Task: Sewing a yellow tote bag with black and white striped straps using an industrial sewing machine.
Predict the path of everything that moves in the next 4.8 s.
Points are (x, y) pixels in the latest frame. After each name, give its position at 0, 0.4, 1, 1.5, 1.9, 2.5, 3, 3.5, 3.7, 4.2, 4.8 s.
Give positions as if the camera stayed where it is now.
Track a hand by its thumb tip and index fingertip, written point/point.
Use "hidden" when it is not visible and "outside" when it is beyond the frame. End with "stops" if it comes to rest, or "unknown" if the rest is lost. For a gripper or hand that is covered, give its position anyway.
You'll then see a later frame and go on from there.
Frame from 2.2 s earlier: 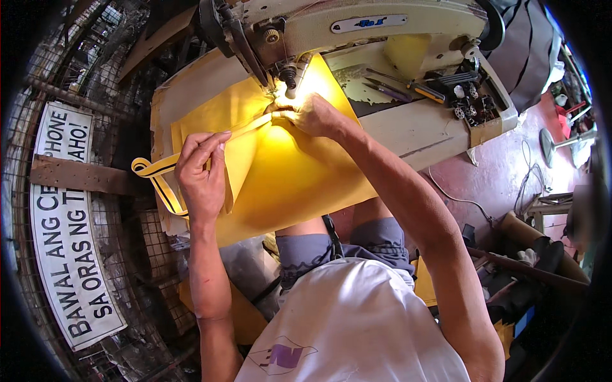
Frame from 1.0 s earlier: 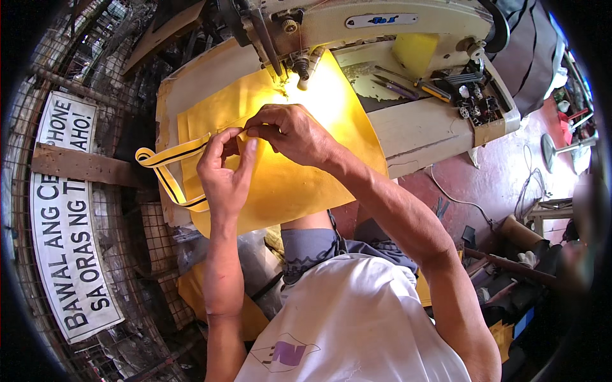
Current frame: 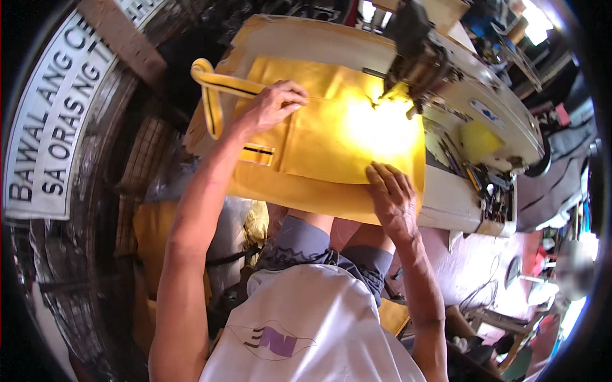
yellow tote bag panel with striped strap: (325, 134) (315, 136) (332, 136) (343, 133) (342, 127) (342, 127) (342, 119) (342, 116) (341, 113) (326, 112) (335, 114)
left hand: (297, 105)/(303, 101) (297, 86)/(308, 79) (364, 161)/(372, 141) (364, 170)/(367, 125) (360, 165)/(366, 117) (360, 164)/(361, 130) (363, 150)/(365, 116) (345, 140)/(352, 119) (338, 145)/(343, 129) (359, 153)/(360, 138) (354, 150)/(358, 139)
right hand: (374, 188)/(373, 168) (376, 187)/(374, 168) (365, 196)/(369, 172) (365, 212)/(370, 186) (366, 207)/(371, 180) (363, 208)/(370, 168) (370, 187)/(374, 153) (372, 154)/(374, 146) stops

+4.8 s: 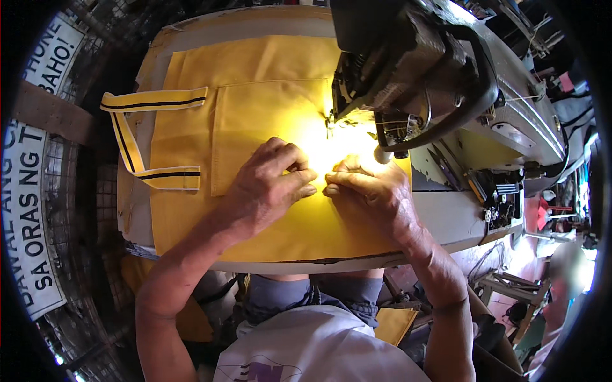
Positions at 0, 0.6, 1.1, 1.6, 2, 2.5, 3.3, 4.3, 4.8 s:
yellow tote bag panel with striped strap: (273, 148) (277, 150) (278, 155) (286, 155) (286, 153) (284, 151) (284, 150) (276, 117) (279, 113)
black sewing machine handwheel: (557, 158) (557, 158) (557, 158) (557, 158) (557, 158) (557, 158) (557, 158) (559, 138) (559, 132)
left hand: (309, 193)/(312, 178) (305, 182)/(312, 170) (302, 189)/(310, 175) (300, 191)/(314, 180) (298, 191)/(315, 179) (299, 196)/(318, 180) (302, 199)/(323, 177) (298, 178)/(315, 145) (298, 175)/(317, 140)
right hand: (335, 193)/(335, 181) (340, 186)/(339, 171) (345, 185)/(334, 173) (355, 192)/(352, 184) (348, 202)/(342, 186) (347, 207)/(341, 187) (344, 209)/(340, 186) (542, 185)/(546, 160) (556, 116)/(553, 97)

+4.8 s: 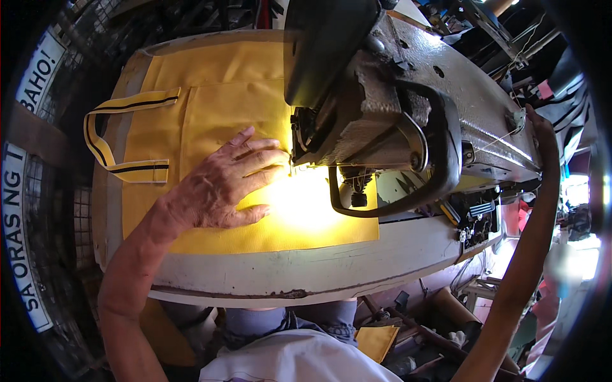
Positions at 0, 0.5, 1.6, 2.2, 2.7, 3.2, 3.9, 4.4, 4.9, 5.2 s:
yellow tote bag panel with striped strap: (244, 148) (243, 150) (226, 204) (257, 230) (259, 240) (258, 240) (252, 243) (254, 258) (258, 242) (256, 237)
black sewing machine handwheel: (537, 143) (537, 172) stops
left hand: (264, 210)/(282, 174) (262, 208)/(280, 172) (306, 212)/(279, 169) (286, 270)/(292, 255) (291, 276)/(303, 267) (224, 236)/(250, 233) (228, 230)/(222, 204) (233, 232)/(225, 208) (267, 258)/(261, 252) (288, 272)/(292, 268)
right hand: (534, 126)/(530, 107) (550, 166)/(555, 150) (519, 176)/(512, 171) (415, 258)/(423, 249) (330, 288)/(332, 281) (287, 190)/(276, 174) (260, 194)/(256, 188) (238, 229)/(232, 213) (288, 200)/(281, 189) (314, 237)/(311, 221)

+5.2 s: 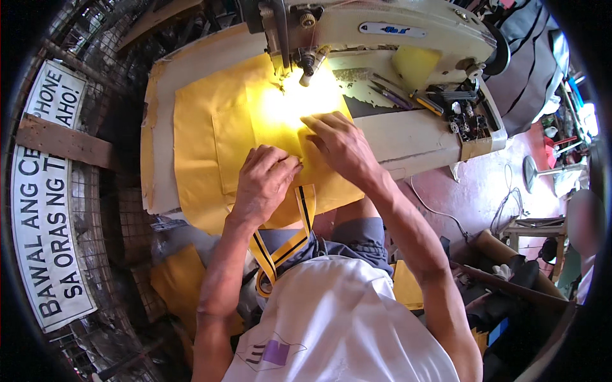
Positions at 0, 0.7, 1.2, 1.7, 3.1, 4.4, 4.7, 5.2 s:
yellow tote bag panel with striped strap: (266, 143) (269, 145) (266, 142) (263, 143) (267, 130) (255, 118) (252, 118) (257, 116)
left hand: (295, 168)/(296, 159) (300, 190)/(300, 170) (281, 168)/(300, 160) (291, 147)/(284, 120) (296, 151)/(286, 119) (253, 125)/(272, 115) (251, 120)/(262, 111) (281, 137)/(289, 123)
right hand: (311, 140)/(305, 126) (327, 190)/(321, 171) (322, 189)/(310, 168) (316, 192)/(309, 173) (320, 180)/(307, 157) (310, 145)/(298, 123) (308, 141)/(298, 122) (317, 134)/(311, 118)

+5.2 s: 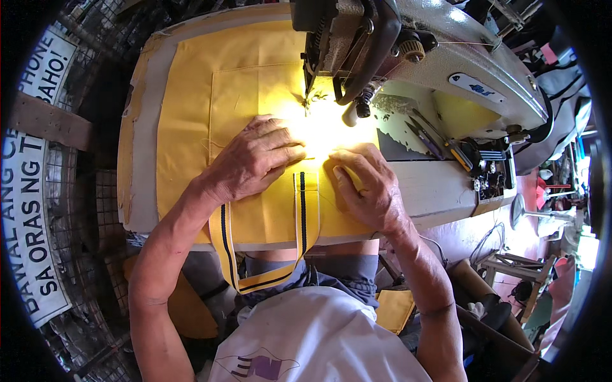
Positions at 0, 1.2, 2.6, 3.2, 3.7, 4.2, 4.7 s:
yellow tote bag panel with striped strap: (268, 134) (268, 129) hidden (262, 105) (262, 108) (260, 115) (260, 116)
left hand: (292, 165)/(306, 151) (286, 177)/(304, 148) unknown
right hand: (339, 172)/(337, 154) (331, 183)/(320, 154) (469, 164)/(486, 148) (472, 166)/(487, 153) (471, 167)/(477, 156) (471, 166)/(476, 155) (472, 166)/(482, 154)

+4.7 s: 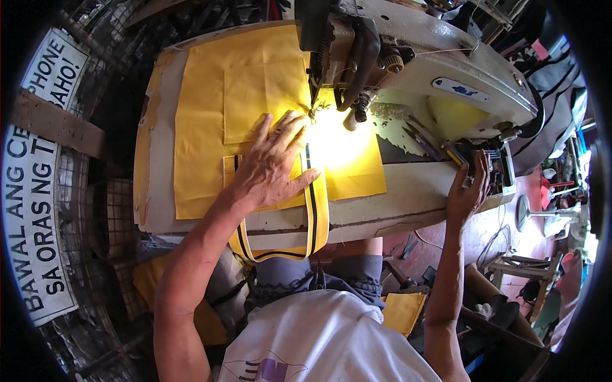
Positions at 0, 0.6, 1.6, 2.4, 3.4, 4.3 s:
yellow tote bag panel with striped strap: (270, 126) (265, 116) (265, 112) (264, 112) (257, 129) (224, 150)
left hand: (319, 171)/(308, 125) (314, 164)/(307, 119) (312, 160)/(305, 116) (312, 160)/(307, 116) (286, 145)/(288, 107) (281, 139)/(282, 138)
right hand: (469, 165)/(477, 153) (474, 159)/(486, 144) (467, 166)/(473, 153) (539, 86)/(544, 78) (526, 86)/(525, 78) (427, 151)/(426, 135)

